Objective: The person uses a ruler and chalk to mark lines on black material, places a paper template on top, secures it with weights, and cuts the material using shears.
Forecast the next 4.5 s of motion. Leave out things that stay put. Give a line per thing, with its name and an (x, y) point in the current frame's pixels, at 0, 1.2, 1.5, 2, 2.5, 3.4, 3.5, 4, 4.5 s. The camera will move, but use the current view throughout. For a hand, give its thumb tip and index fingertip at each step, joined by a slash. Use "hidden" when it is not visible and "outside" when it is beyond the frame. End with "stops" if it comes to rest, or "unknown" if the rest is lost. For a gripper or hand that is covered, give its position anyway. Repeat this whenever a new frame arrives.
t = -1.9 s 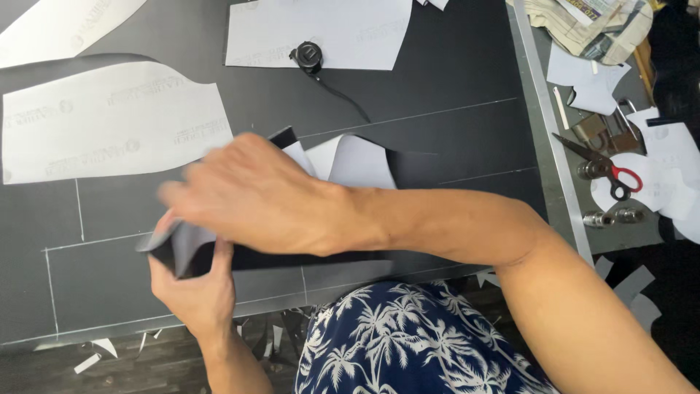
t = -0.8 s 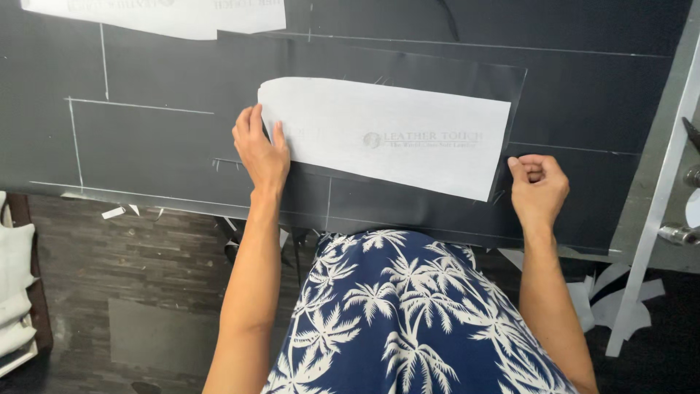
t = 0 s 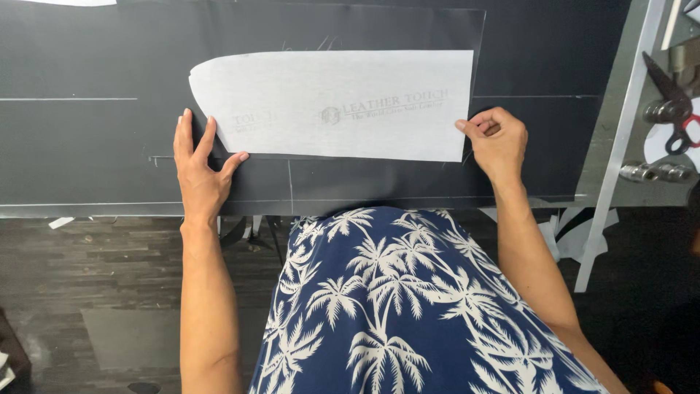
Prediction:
brass padlock: (685, 68) (685, 68) (685, 68) (685, 68) (685, 68) (685, 68) (675, 69) (681, 55) (687, 39)
left hand: (247, 159)/(213, 121) (223, 149)/(210, 122) (233, 157)/(210, 124) (231, 158)/(205, 123) (234, 158)/(207, 123) (238, 161)/(214, 129) (232, 153)/(213, 126) (227, 143)/(206, 113) (230, 151)/(211, 122)
right hand: (459, 123)/(472, 125) (459, 127)/(472, 124) (457, 130)/(472, 125) (453, 129)/(469, 123) (515, 101)/(517, 99) (687, 81)/(698, 83) (672, 70)/(696, 79) unknown

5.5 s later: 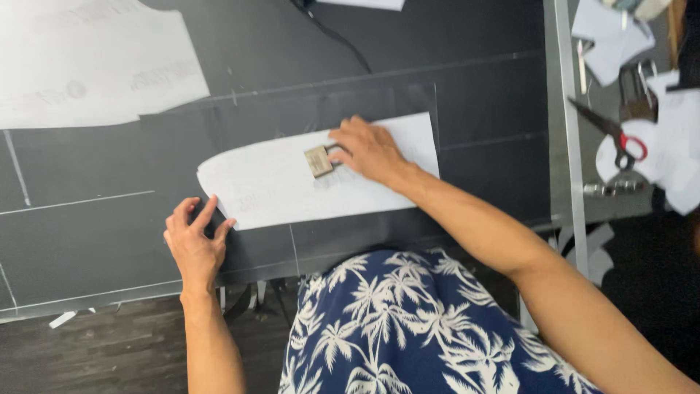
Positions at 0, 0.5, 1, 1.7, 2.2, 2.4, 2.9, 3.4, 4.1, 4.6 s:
brass padlock: (324, 160) (281, 169) stops
chrome socket: (596, 189) (596, 189) (595, 190) (594, 191) (293, 178) (240, 187) (214, 191) stops
chrome socket: (626, 186) (626, 186) (626, 186) hidden hidden hidden hidden (330, 203) (258, 205) (258, 205)
shears with red and black handles: (614, 134) (614, 134) (614, 134) (614, 134) (614, 134) (614, 134) (614, 134) (614, 134) (614, 134) (584, 142)
left hand: (234, 223)/(214, 199) (236, 220)/(216, 195) (240, 215)/(223, 189) (266, 196)/(238, 180) (255, 209)/(247, 190) (261, 209)/(233, 181) (274, 210)/(243, 179) (245, 217)/(203, 201) (323, 213)/(308, 191) (376, 168)/(365, 132)
right hand: (333, 159)/(331, 138) (385, 163)/(379, 117) (603, 146)/(614, 134) (607, 203)/(608, 213) (310, 189)/(304, 171) (260, 201)/(244, 182) (324, 219)/(327, 209) (329, 218)/(325, 206) (419, 165)/(416, 153) (587, 177)/(593, 149)

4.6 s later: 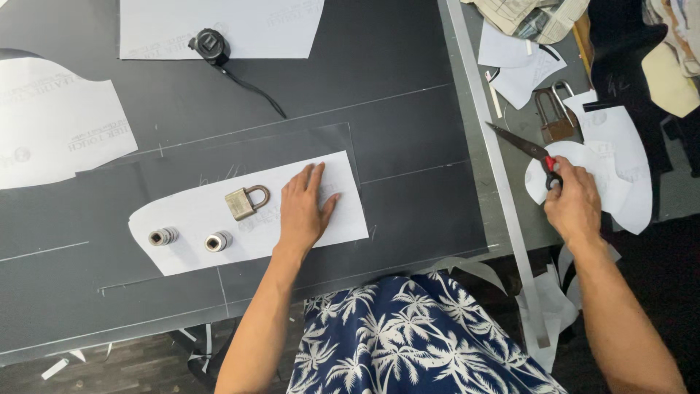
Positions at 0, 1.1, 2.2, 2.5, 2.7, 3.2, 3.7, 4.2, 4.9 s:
shears with red and black handles: (541, 155) (374, 282) (366, 278) (370, 278) (374, 278) (372, 276) (370, 271) (364, 262) (359, 249)
left hand: (337, 197)/(321, 163) (348, 221)/(339, 171) (347, 224)/(342, 172) (349, 225)/(345, 172) (354, 227)/(350, 177) (355, 225)/(351, 178) (350, 219)/(349, 180) (344, 215)/(347, 182) (341, 211)/(341, 178)
right hand: (556, 189)/(557, 161) (388, 326)/(383, 312) (368, 317)/(371, 302) (369, 316)/(375, 307) (368, 316)/(379, 306) (365, 310)/(375, 300) (365, 302)/(374, 294) (364, 297)/(373, 288) (357, 281)/(369, 272)

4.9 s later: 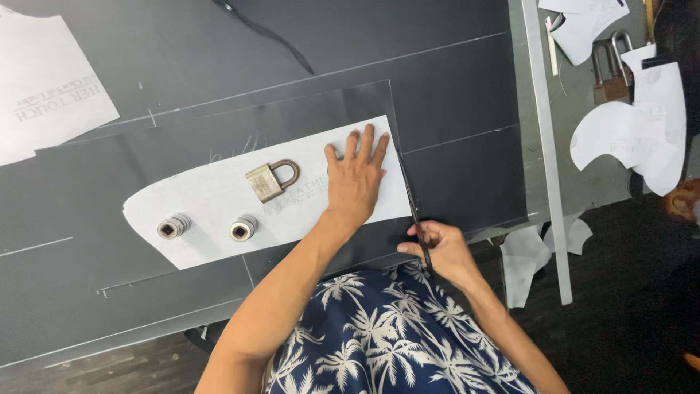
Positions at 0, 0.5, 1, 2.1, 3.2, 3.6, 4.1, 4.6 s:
shears with red and black handles: (415, 213) (413, 201) (411, 190) (415, 187) (465, 120) (464, 118) (467, 117) (462, 113)
left hand: (381, 169)/(383, 132) (365, 175)/(377, 130) (365, 175)/(375, 128) (391, 169)/(388, 125) (407, 178)/(388, 127) (409, 182)/(390, 127) (407, 184)/(390, 130) (404, 185)/(387, 130)
right hand: (398, 246)/(410, 236) (396, 232)/(408, 225) (393, 221)/(402, 213) (402, 214)/(407, 212) (498, 152)/(477, 137) (495, 149)/(482, 135) (501, 145)/(485, 128) (497, 141)/(486, 122)

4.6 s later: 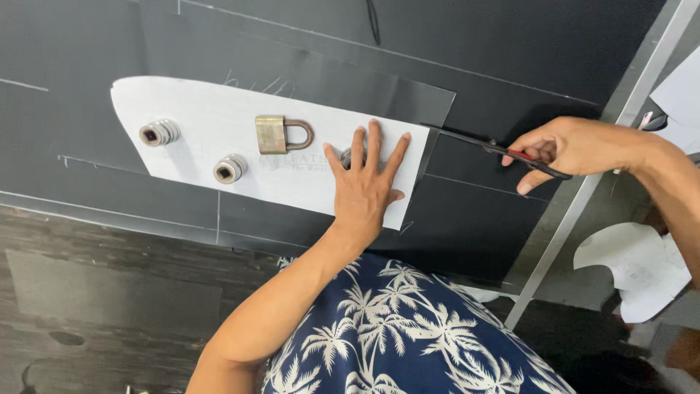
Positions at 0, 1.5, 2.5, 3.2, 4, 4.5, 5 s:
shears with red and black handles: (492, 147) (497, 145) (491, 142) (477, 137) (462, 129) (458, 123) (443, 118)
left hand: (399, 196)/(408, 134) (404, 196)/(407, 132) (406, 199)/(397, 129) (407, 196)/(387, 132) (386, 186)/(374, 143) (380, 180)/(368, 144) (386, 183)/(365, 136)
right hand: (513, 194)/(511, 167) (522, 190)/(513, 168) (516, 187)/(511, 164) (497, 183)/(494, 155) (487, 178)/(482, 149) (485, 171)/(478, 144) (467, 167)/(461, 140)

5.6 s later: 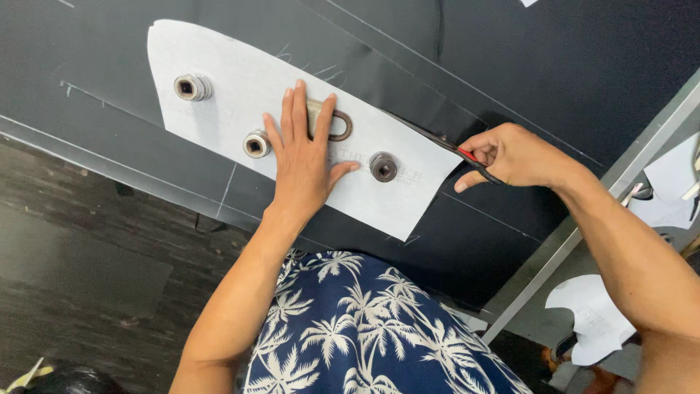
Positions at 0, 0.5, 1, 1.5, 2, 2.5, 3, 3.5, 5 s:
shears with red and black handles: (448, 146) (431, 138) (426, 133) (409, 120) (416, 119) (410, 120) (392, 108) (362, 97) (335, 69)
left hand: (360, 171)/(333, 97) (356, 170)/(336, 117) (355, 171)/(331, 98) (357, 164)/(323, 100) (272, 124)/(251, 71) (285, 132)/(267, 78) (287, 135)/(266, 77) (290, 140)/(261, 76) (294, 139)/(250, 72)
right hand: (458, 192)/(455, 163) (440, 184)/(437, 162) (435, 178)/(433, 154) (420, 168)/(421, 144) (429, 163)/(430, 138) (420, 163)/(424, 138) (405, 154)/(408, 128) (379, 143)/(380, 120) (355, 111)/(353, 89)

